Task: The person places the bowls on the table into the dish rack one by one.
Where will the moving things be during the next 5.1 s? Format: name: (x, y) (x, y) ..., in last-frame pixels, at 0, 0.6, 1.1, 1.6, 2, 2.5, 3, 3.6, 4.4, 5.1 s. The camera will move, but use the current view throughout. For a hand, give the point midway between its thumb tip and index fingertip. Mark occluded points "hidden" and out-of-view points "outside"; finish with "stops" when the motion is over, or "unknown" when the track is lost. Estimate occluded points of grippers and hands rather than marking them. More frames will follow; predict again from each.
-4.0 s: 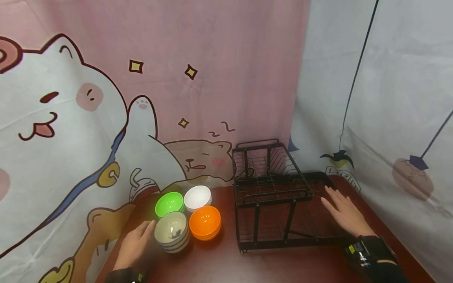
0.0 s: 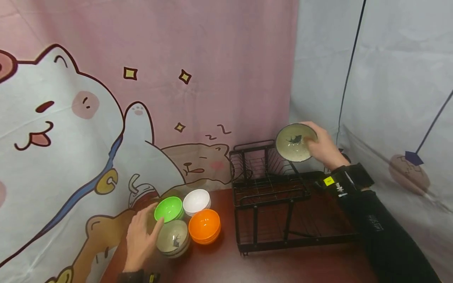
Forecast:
grey-green ceramic bowl with fish motif: (296, 142) (312, 162) (309, 183) (301, 181) (298, 182) (296, 180) (295, 180) (295, 180) (299, 177) (299, 177)
left hand: (156, 213) (148, 259) (153, 262) (153, 262) (154, 262) (154, 262) (154, 261) (154, 261) (152, 236) (155, 241)
right hand: (303, 131) (320, 155) (314, 177) (309, 177) (306, 178) (304, 174) (303, 175) (308, 177) (302, 161) (290, 135)

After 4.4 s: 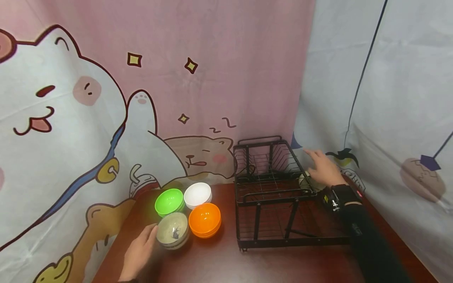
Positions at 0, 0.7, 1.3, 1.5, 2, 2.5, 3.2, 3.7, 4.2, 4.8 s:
grey-green ceramic bowl with fish motif: (172, 228) (172, 228) (172, 208) (182, 184) (219, 160) (243, 160) (244, 162) (253, 161) (272, 153) (309, 149)
left hand: (152, 229) (155, 233) (152, 209) (163, 184) (200, 154) (224, 152) (227, 155) (232, 164) (197, 194) (147, 234)
right hand: (308, 160) (299, 133) (298, 129) (289, 128) (256, 135) (248, 148) (250, 149) (258, 146) (278, 139) (316, 136)

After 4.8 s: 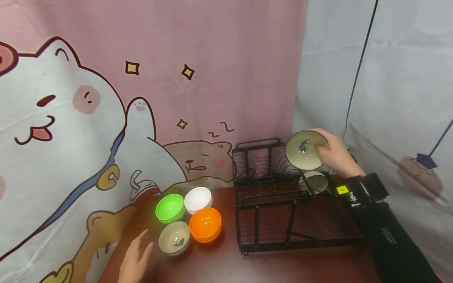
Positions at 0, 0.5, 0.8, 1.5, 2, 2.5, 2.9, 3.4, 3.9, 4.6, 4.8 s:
grey-green ceramic bowl with fish motif: (306, 150) (317, 159) (319, 166) (313, 178) (310, 183) stops
left hand: (147, 239) (156, 260) (158, 262) (159, 262) (160, 262) (160, 261) (160, 262) (160, 262) (159, 262) (158, 242) (158, 244)
right hand: (312, 138) (326, 148) (328, 155) (319, 174) (317, 182) stops

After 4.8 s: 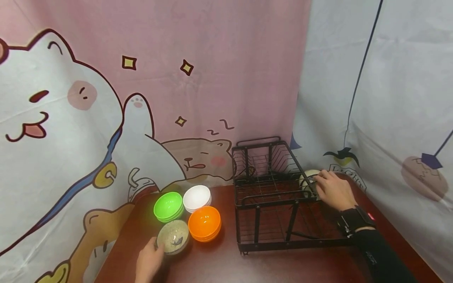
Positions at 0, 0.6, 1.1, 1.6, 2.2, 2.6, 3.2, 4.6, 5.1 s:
grey-green ceramic bowl with fish motif: (173, 237) (163, 221) (153, 179) (167, 168) (225, 158) (244, 164) (246, 166) (265, 153) (302, 144)
left hand: (157, 243) (141, 225) (131, 185) (146, 171) (206, 152) (227, 157) (230, 159) (227, 174) (191, 210)
right hand: (317, 184) (320, 155) (324, 132) (308, 130) (255, 138) (242, 147) (247, 154) (269, 139) (307, 130)

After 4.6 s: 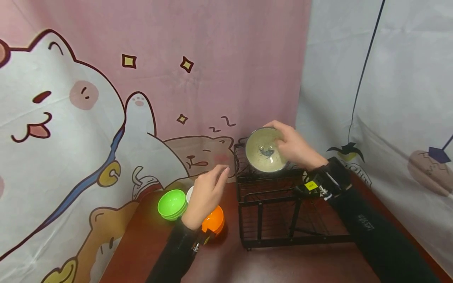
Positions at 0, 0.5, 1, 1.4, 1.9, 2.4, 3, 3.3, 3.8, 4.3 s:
grey-green ceramic bowl with fish motif: (267, 149) (304, 140) (315, 143) (321, 152) (323, 176) (320, 184) (319, 187) stops
left hand: (228, 172) (193, 208) (185, 237) (189, 246) (190, 250) stops
right hand: (270, 136) (309, 126) (319, 128) (324, 138) (323, 162) (322, 176) (318, 189) (320, 189) (323, 193) (319, 192)

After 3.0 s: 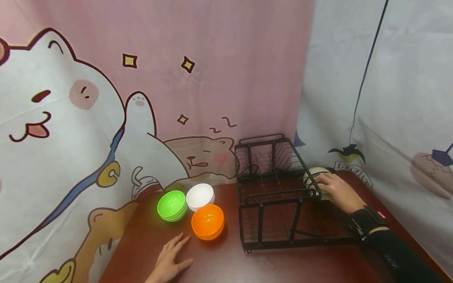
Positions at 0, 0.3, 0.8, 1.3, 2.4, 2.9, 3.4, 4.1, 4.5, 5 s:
left hand: (189, 252) (190, 253) (190, 252) (190, 252) (191, 253) (191, 253) (190, 252) (188, 248) (192, 227) (191, 225)

